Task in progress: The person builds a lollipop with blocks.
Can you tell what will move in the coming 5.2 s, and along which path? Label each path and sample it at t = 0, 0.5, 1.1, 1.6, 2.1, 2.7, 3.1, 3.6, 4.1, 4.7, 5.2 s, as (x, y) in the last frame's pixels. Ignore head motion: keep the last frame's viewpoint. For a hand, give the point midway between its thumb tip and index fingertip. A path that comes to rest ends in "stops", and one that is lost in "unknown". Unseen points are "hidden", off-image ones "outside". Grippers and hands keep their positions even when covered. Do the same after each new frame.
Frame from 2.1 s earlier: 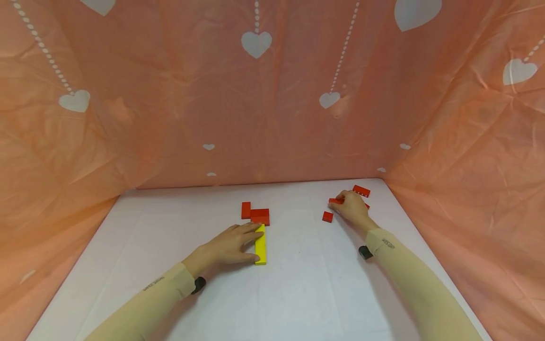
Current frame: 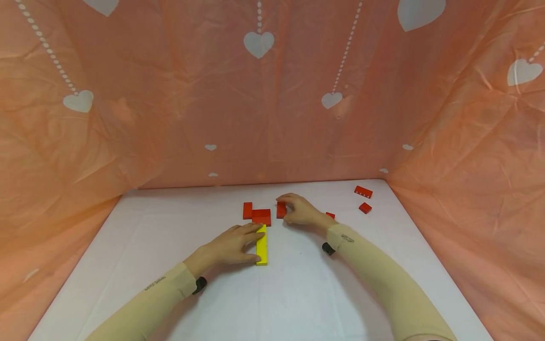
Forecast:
small red square block: (330, 215) (330, 215) (330, 215) (330, 215) (330, 215) (330, 215) (330, 215) (330, 216) (319, 211) (294, 201) (273, 202)

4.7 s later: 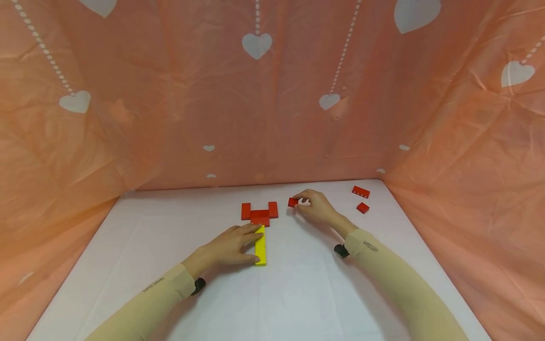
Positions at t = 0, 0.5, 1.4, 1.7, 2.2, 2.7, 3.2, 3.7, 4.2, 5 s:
small red square block: (292, 202) (272, 202) (256, 204) stops
right hand: (291, 203) (269, 203) (253, 204) (254, 204) (253, 204) (253, 205) (255, 201) (275, 193) (326, 193) (365, 205)

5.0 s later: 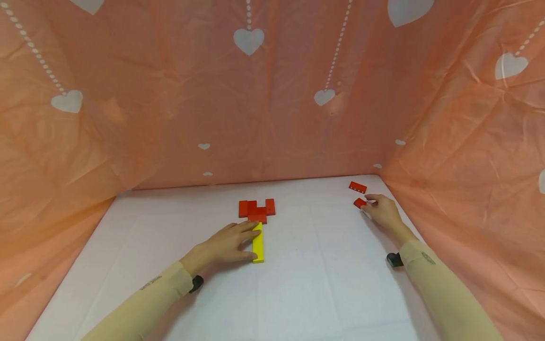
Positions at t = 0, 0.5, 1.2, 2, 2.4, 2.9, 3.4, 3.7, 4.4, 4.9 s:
small red square block: (359, 203) (359, 202) (350, 198) (311, 192) (292, 191) (271, 195) (263, 199) (261, 201) stops
right hand: (361, 201) (358, 204) (349, 200) (310, 193) (290, 192) (269, 195) (260, 200) (259, 202) (258, 204) (254, 203)

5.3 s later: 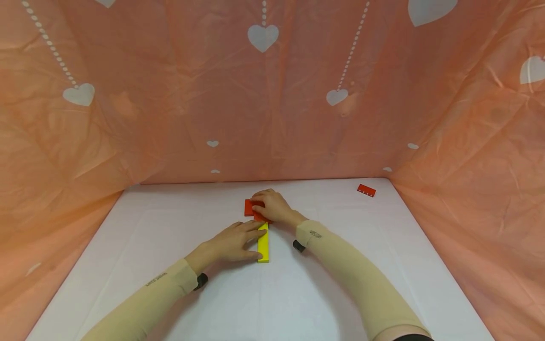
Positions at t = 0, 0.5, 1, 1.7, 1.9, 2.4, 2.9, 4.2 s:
red rectangular studded block: (366, 190) (366, 190) (366, 190) (366, 190) (366, 190) (366, 190) (367, 189) (337, 183)
right hand: (248, 204) (246, 205) (246, 205) (274, 190) (296, 187) (350, 186) (363, 189) (336, 183)

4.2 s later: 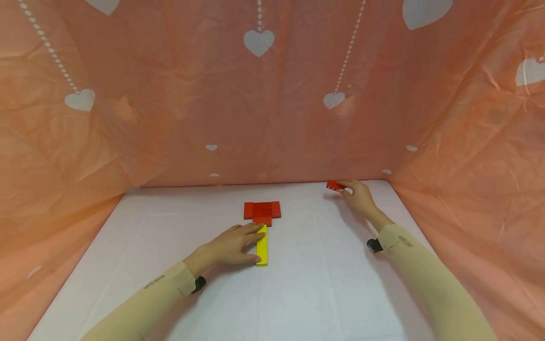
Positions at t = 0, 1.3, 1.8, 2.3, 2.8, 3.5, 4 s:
red rectangular studded block: (336, 186) (268, 193) (264, 197) stops
right hand: (335, 186) (266, 193) (262, 197) (261, 199) (262, 199) (269, 203) unknown

